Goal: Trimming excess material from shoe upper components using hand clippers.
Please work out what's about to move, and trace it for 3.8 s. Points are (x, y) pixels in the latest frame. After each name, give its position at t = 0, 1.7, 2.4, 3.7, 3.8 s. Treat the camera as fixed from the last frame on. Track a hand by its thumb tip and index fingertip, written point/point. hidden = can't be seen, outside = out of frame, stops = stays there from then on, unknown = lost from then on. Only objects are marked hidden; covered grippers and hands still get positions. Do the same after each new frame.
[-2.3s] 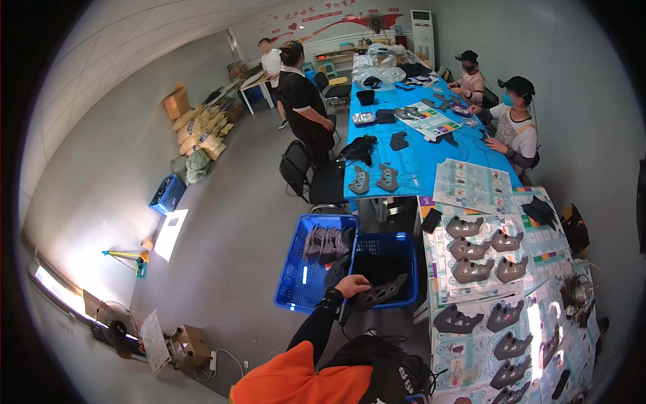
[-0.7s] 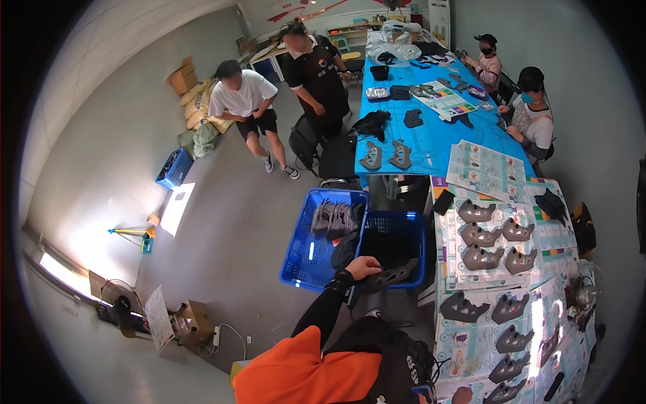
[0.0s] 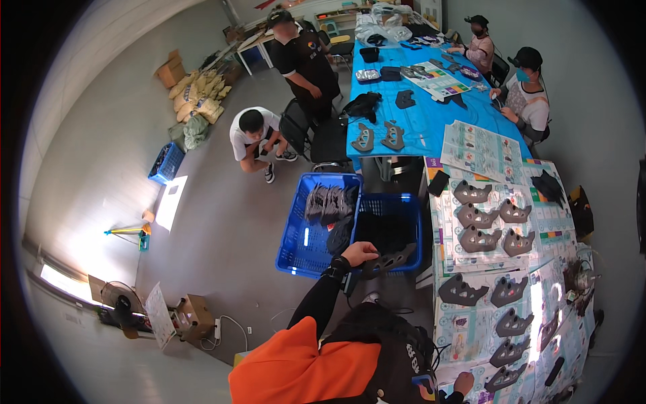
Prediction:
gray shoe upper panel with cutouts: (389, 262) (389, 262) (390, 261) (357, 265) (343, 268)
left hand: (378, 255)/(377, 254) (376, 257)/(375, 256) (378, 257)/(376, 255) (344, 264)/(342, 260) (329, 268)/(327, 265)
right hand: (466, 372)/(464, 376) (463, 372)/(461, 375) (464, 371)/(463, 374) (468, 330)/(470, 332) (469, 316)/(472, 317)

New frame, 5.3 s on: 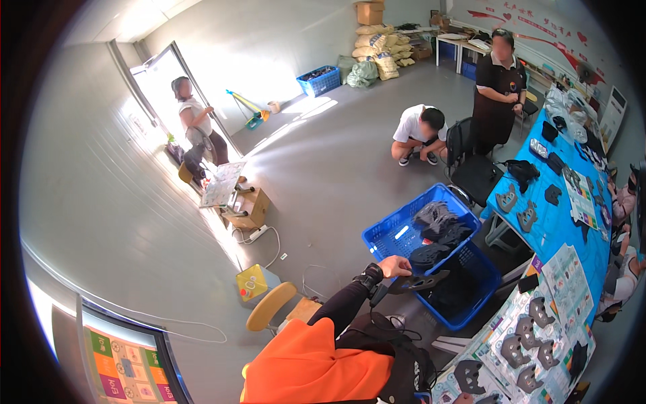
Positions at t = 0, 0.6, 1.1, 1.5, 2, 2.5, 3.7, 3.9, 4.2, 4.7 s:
gray shoe upper panel with cutouts: (419, 283) (420, 285) (422, 286) (422, 287) (422, 289) (423, 289) (430, 290) stops
left hand: (410, 273)/(409, 270) (412, 275)/(411, 272) (415, 277)/(414, 273) (416, 277)/(415, 274) (416, 278)/(415, 276) (418, 279)/(417, 278) (426, 280)/(424, 278) stops
right hand: (463, 392)/(463, 395) (462, 393)/(463, 395) (458, 396)/(459, 398) (456, 397)/(456, 399) (454, 400)/(454, 402) (452, 403)/outside stops

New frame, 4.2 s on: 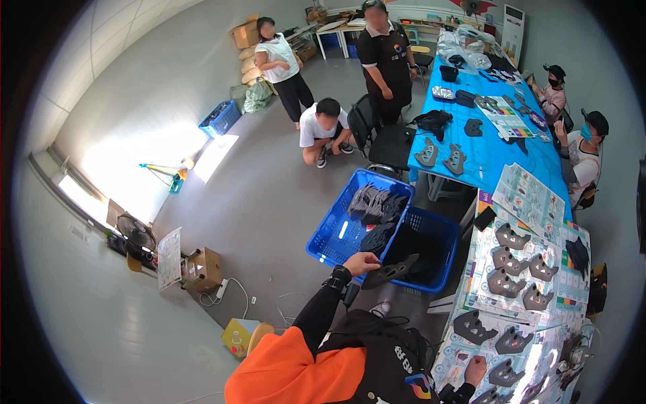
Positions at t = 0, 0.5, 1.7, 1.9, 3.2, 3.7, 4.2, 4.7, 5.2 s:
gray shoe upper panel with cutouts: (391, 272) (389, 274) (518, 237) (533, 242) (511, 238) stops
gray shoe upper panel with cutouts: (472, 328) (472, 328) (472, 328) (472, 328) (472, 328) (472, 328) (472, 328) (454, 356) (453, 358)
left hand: (379, 266)/(378, 265) (378, 269)/(377, 267) (524, 220)/(523, 217) (539, 225)/(539, 222) (344, 276)/(342, 277) (326, 291)/(327, 292) (338, 273)/(337, 276) (371, 254)/(371, 256) (372, 256)/(372, 257)
right hand: (475, 360)/(476, 358) (475, 360)/(475, 358) outside outside (448, 364)/(453, 365) (472, 333)/(483, 343) (461, 347)/(471, 351) (449, 368)/(453, 372) (445, 369)/(445, 374)

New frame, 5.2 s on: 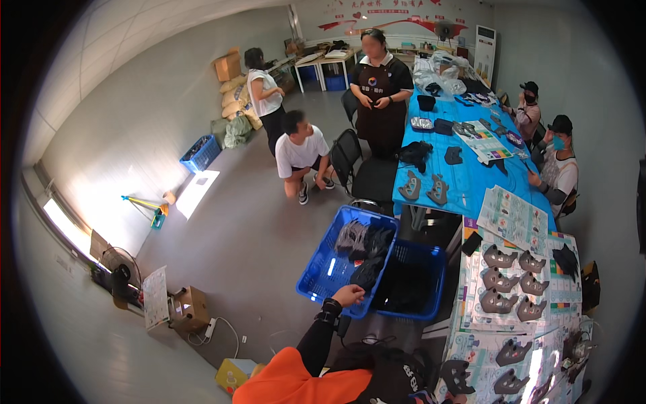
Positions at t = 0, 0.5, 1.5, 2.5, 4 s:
left hand: (365, 292)/(364, 293) (364, 294)/(363, 294) (361, 297)/(360, 298) (297, 272)/(318, 264) (332, 272)/(337, 266)
right hand: (449, 389)/(449, 394) (452, 393)/(448, 398) (462, 385)/(455, 390) (461, 382)/(454, 385) (449, 382)/(454, 384)

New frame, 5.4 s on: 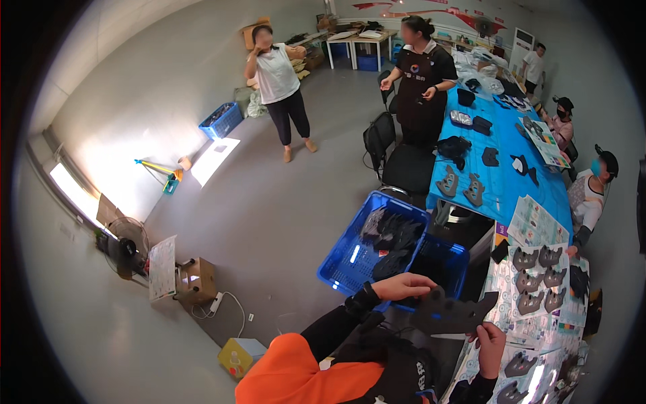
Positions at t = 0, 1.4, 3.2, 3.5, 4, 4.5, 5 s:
gray shoe upper panel with cutouts: (452, 315) (437, 325) (329, 278) (330, 277) (349, 280) (353, 285) (354, 286)
left hand: (428, 292)/(438, 287) (421, 308)/(425, 312) (307, 276)/(314, 275) (306, 274)/(313, 273) (327, 275)/(334, 275) (331, 280)/(338, 279) (333, 280)/(339, 280)

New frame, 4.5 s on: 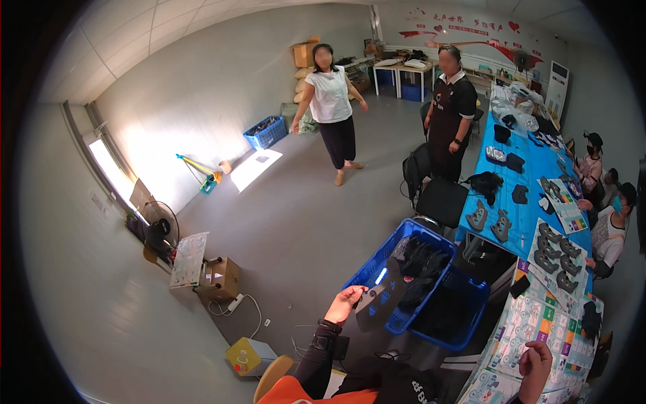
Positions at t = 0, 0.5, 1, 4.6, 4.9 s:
gray shoe upper panel with cutouts: (381, 298) (381, 299) (381, 302) (413, 309) (435, 325)
left hand: (361, 290)/(367, 291) (362, 291)/(368, 291) (364, 293)/(370, 294) (392, 298)/(400, 296) (417, 311)/(426, 312)
right hand: (533, 348)/(528, 345) (533, 350)/(527, 346) (532, 351)/(525, 348) (606, 348)/(615, 332) (496, 344)/(496, 331)

